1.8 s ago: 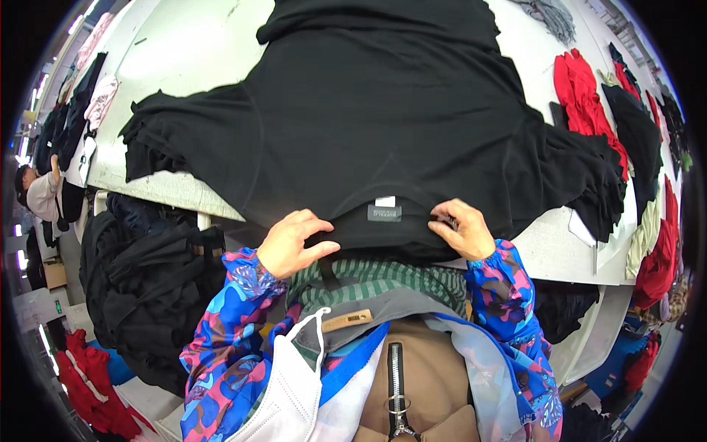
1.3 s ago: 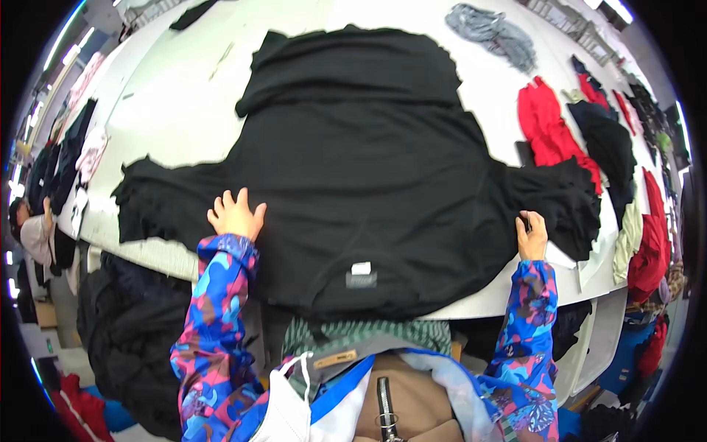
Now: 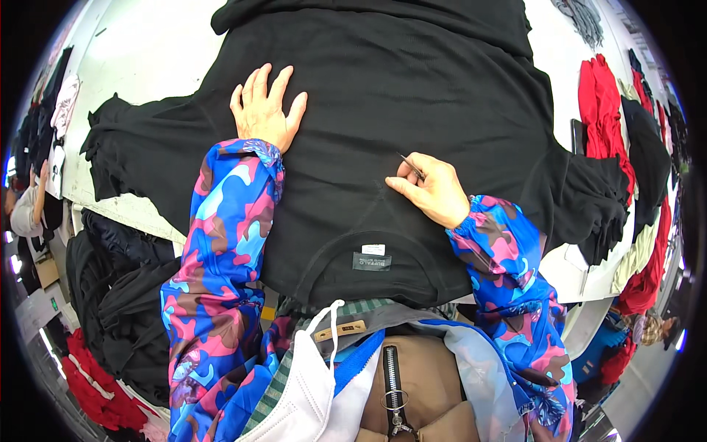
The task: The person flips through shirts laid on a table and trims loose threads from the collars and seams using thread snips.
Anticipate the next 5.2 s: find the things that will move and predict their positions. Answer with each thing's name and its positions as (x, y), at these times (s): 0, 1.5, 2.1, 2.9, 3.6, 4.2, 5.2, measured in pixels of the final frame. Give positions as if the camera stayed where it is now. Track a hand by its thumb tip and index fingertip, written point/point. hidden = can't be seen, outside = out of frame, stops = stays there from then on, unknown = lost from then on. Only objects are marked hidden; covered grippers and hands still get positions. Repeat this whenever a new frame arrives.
metal thread snips: (413, 168) (552, 96) (535, 161) (496, 246) (573, 107) (560, 125) (454, 246)
black long-sleeved shirt: (381, 9) outside outside (383, 143) (363, 119) (408, 222) (377, 261)
left hand: (300, 95)/(289, 67) (296, 97)/(284, 68) (304, 99)/(289, 72) (329, 136)/(326, 124) (210, 227)/(202, 225) (328, 223)/(324, 216) (371, 241)/(350, 235)
right hand: (393, 184)/(405, 177) (538, 116)/(533, 102) (521, 148)/(526, 138) (492, 247)/(491, 238) (553, 106)/(556, 96) (518, 137)/(527, 137) (439, 259)/(448, 228)

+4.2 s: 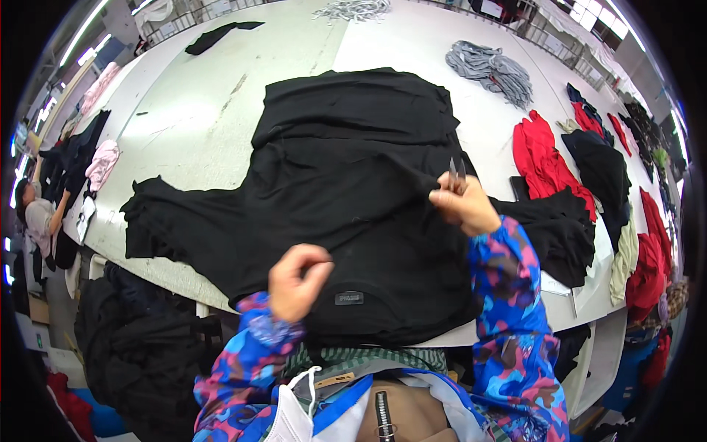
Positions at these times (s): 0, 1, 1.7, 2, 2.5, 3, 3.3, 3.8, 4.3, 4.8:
metal thread snips: (456, 178) (401, 263) (401, 278) (392, 279) (390, 281) (388, 283) (390, 285) (394, 296) (404, 301) (420, 280)
black long-sleeved shirt: (353, 221) (347, 224) (351, 227) (351, 232) (352, 234) (354, 235) (355, 239) stops
left hand: (326, 265)/(324, 260) (351, 268)/(339, 265) (357, 276)/(354, 267) (356, 280)/(351, 275) (356, 280)/(352, 275) (360, 283)/(356, 278) (362, 284)/(358, 279) (370, 284)/(365, 278) (371, 285)/(365, 277) (358, 275)/(355, 270)
right hand: (431, 196)/(439, 194) (394, 274)/(394, 253) (377, 282)/(385, 271) (391, 293)/(392, 270) unknown

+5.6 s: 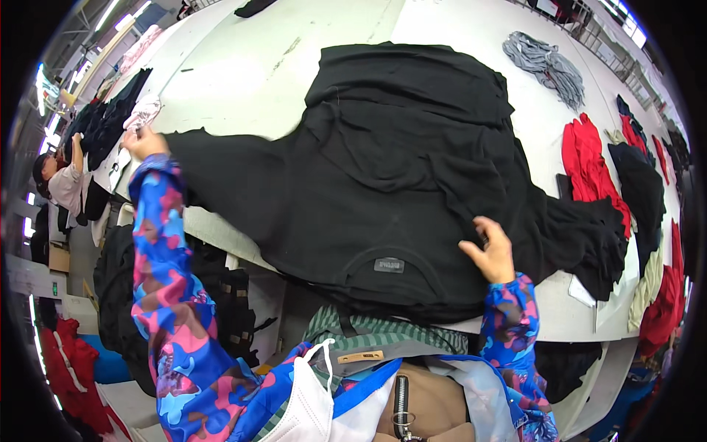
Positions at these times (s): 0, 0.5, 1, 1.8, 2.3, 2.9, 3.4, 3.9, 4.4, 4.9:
metal thread snips: (483, 235) (528, 256) (437, 265) (487, 286) (462, 273) (464, 293) (452, 228) (424, 221) (441, 214) (426, 222)
black long-sleeved shirt: (395, 188) (412, 189) (406, 197) (399, 192) (400, 194) (405, 190) (400, 180) (396, 175) stops
left hand: (144, 123)/(137, 127) (314, 114)/(316, 109) (411, 271)/(412, 257) (334, 278)/(337, 274) (341, 300)/(339, 296) (408, 258)/(412, 256) (399, 226)/(406, 221) stops
right hand: (467, 243)/(477, 224) (517, 248)/(522, 246) (422, 273)/(418, 254) (475, 294)/(475, 290) (442, 277)/(454, 262) (457, 294)/(458, 285) (433, 232)/(434, 230) (408, 213)/(411, 207) (419, 215)/(421, 216) (409, 215)/(413, 213)

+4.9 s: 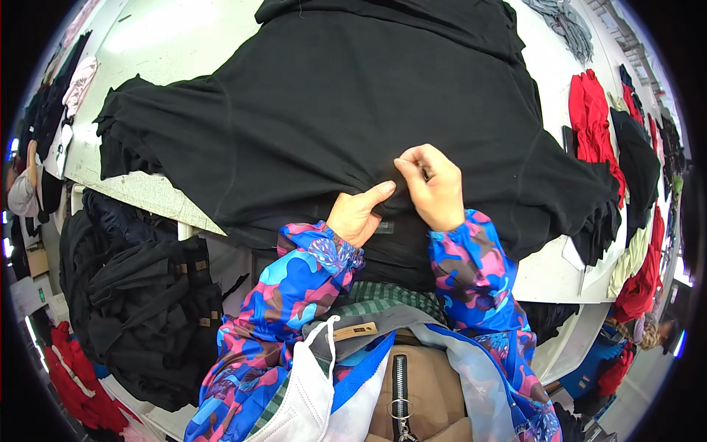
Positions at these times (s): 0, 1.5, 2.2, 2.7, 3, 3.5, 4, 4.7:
metal thread snips: (425, 172) (420, 170) (442, 210) (455, 114) (449, 139) (410, 155) (471, 126) (438, 188)
black long-sleeved shirt: (378, 110) hidden (383, 108) (387, 73) (381, 76) stops
right hand: (401, 162)/(406, 160) (413, 179)/(421, 155) (422, 208)/(427, 200) (436, 116)/(439, 109) (420, 135)/(425, 127) (399, 147)/(402, 139) (434, 148)/(432, 152) (403, 206)/(404, 198)

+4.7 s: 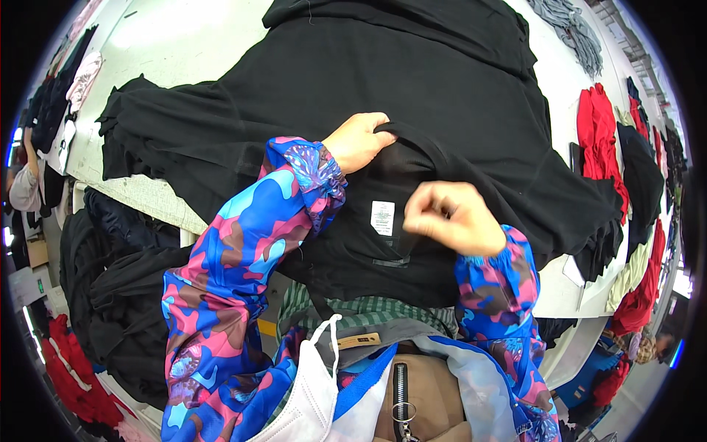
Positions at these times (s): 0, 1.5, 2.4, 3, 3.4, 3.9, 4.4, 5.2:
metal thread snips: (445, 210) (440, 231) (440, 248) (454, 245) (450, 187) (435, 189) (436, 197) (435, 198)
black long-sleeved shirt: (389, 88) (381, 87) (393, 129) (391, 124) stops
left hand: (395, 135)/(398, 132) (386, 135)/(390, 132) (369, 235)/(374, 228) (393, 191)/(391, 174) (396, 200)/(394, 175) (397, 202)/(396, 175) stops
right hand: (410, 227)/(411, 218) (419, 261)/(425, 254) (435, 244)/(435, 239) (436, 243)/(434, 235) (422, 186)/(422, 179) (408, 186)/(412, 186) (411, 184)/(415, 179) (428, 205)/(432, 184)

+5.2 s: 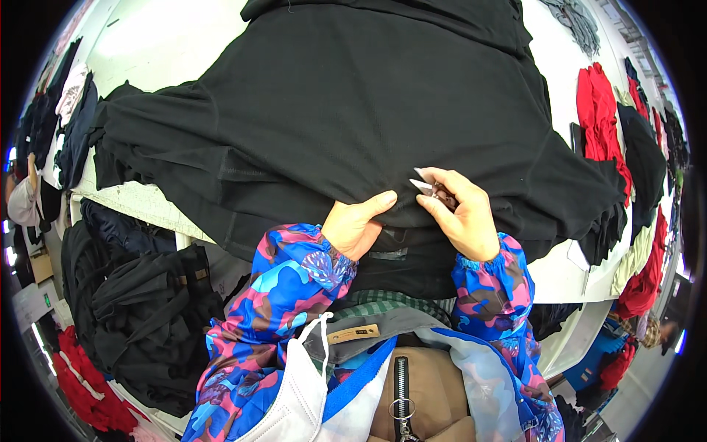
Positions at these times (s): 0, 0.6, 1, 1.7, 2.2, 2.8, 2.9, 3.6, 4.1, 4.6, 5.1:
metal thread snips: (432, 188) (441, 194) (444, 231) (451, 296) (454, 294) (455, 289) (451, 291) (537, 232) (533, 166) (524, 118) (526, 11)
black long-sleeved shirt: (381, 110) (381, 109) (382, 103) (388, 138) (377, 132) (394, 132) (388, 134) (407, 141) (406, 136) (397, 125) (387, 109)
left hand: (392, 196)/(393, 169) (393, 194)/(392, 169) (366, 232)/(347, 202) (289, 268)/(299, 253) (284, 260)/(289, 248) (298, 285)/(291, 262) (320, 278)/(314, 257) (383, 255)/(402, 217) (386, 277)/(411, 239) (342, 129)/(333, 92) (333, 132)/(328, 103)
right hand: (425, 196)/(428, 173) (417, 206)/(427, 176) (430, 212)/(434, 198) (452, 290)/(459, 286) (460, 293)/(463, 289) (455, 290)/(460, 285) (453, 292)/(457, 287) (522, 232)/(541, 207) (552, 214)/(555, 220) (521, 115)/(526, 119) (506, 5)/(513, 13)

